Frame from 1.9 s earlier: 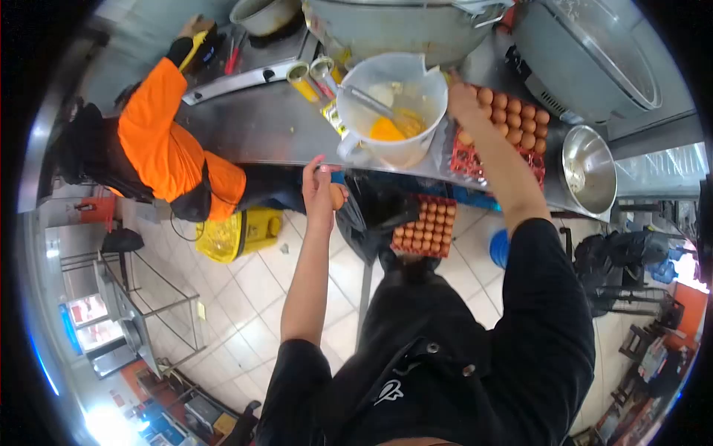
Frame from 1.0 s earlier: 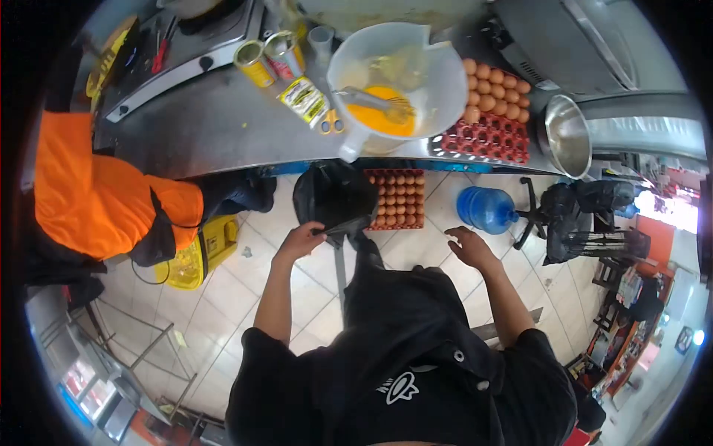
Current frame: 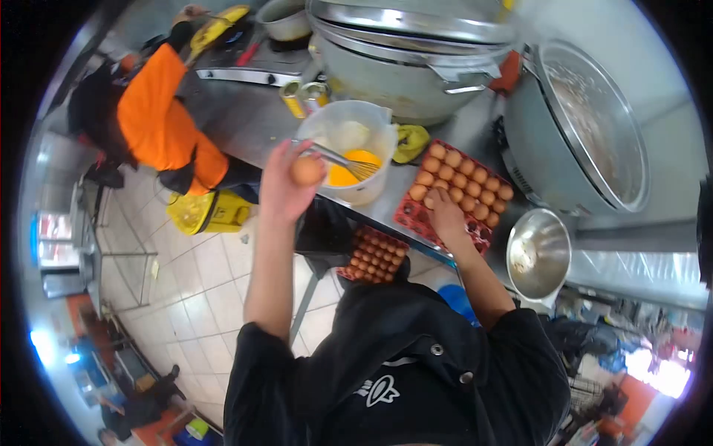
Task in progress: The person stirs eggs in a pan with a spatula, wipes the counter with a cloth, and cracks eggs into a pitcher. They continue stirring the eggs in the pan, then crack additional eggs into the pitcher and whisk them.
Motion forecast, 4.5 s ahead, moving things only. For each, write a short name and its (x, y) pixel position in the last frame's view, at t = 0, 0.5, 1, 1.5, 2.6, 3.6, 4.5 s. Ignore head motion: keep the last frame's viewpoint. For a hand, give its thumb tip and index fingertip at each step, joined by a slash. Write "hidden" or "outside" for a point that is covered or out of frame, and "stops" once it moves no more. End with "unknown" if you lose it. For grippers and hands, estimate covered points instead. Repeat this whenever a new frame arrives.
brown egg: (306, 171) (323, 139) (323, 127) (323, 135) (326, 131) (227, 187) hidden
brown egg: (431, 201) (433, 207) (371, 109) (346, 105) (336, 127) (286, 210) hidden
left hand: (283, 139)/(307, 142) (324, 138)/(327, 142) (334, 137)/(327, 110) (334, 140)/(330, 116) (335, 137)/(333, 121) (237, 179)/(237, 171) (254, 300)/(254, 301)
right hand: (431, 206)/(433, 191) (431, 194)/(441, 181) (379, 112)/(384, 90) (351, 105)/(357, 86) (346, 136)/(348, 110) (286, 220)/(299, 185) (406, 327)/(413, 315)

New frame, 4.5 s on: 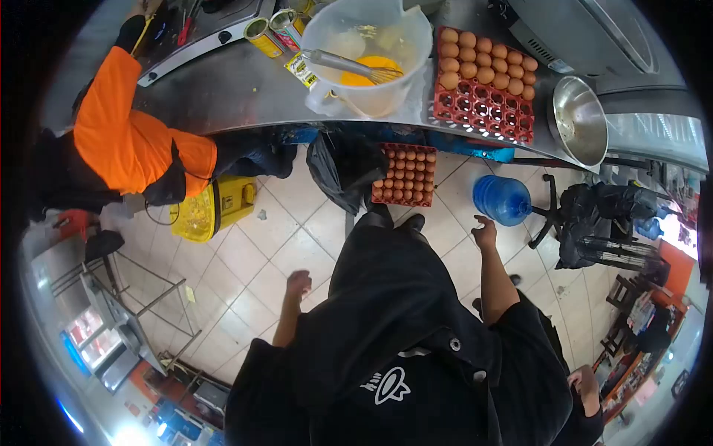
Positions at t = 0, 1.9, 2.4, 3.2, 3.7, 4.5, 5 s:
brown egg: hidden hidden hidden (338, 197) (327, 33) (358, 22) (332, 10)
brown egg: (449, 80) (449, 80) (449, 80) (449, 80) (449, 78) outside (366, 5)
left hand: (308, 270)/(308, 270) (355, 260)/(352, 257) (347, 299)/(341, 294) (330, 194)/(334, 181) (344, 43)/(326, 12) (370, 33)/(358, 1) (362, 7)/outside
right hand: (473, 230)/(476, 215) (487, 273)/(487, 267) (488, 277)/(486, 274) (477, 90)/(474, 75) (451, 84)/(447, 67) outside (373, 8)/outside

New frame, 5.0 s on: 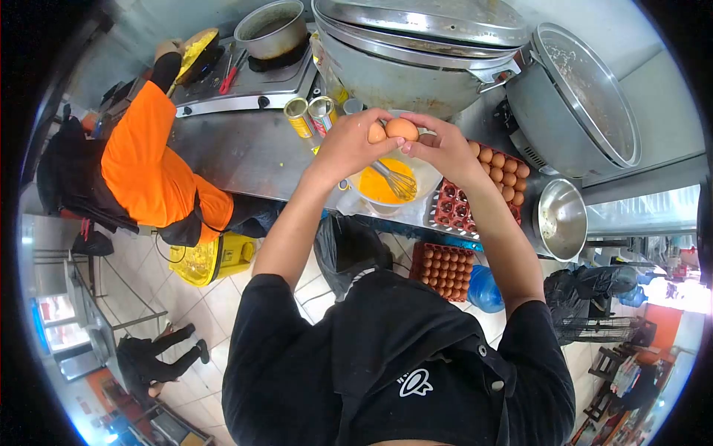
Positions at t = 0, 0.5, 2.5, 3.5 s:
brown egg: (375, 133) (381, 134) hidden (382, 151)

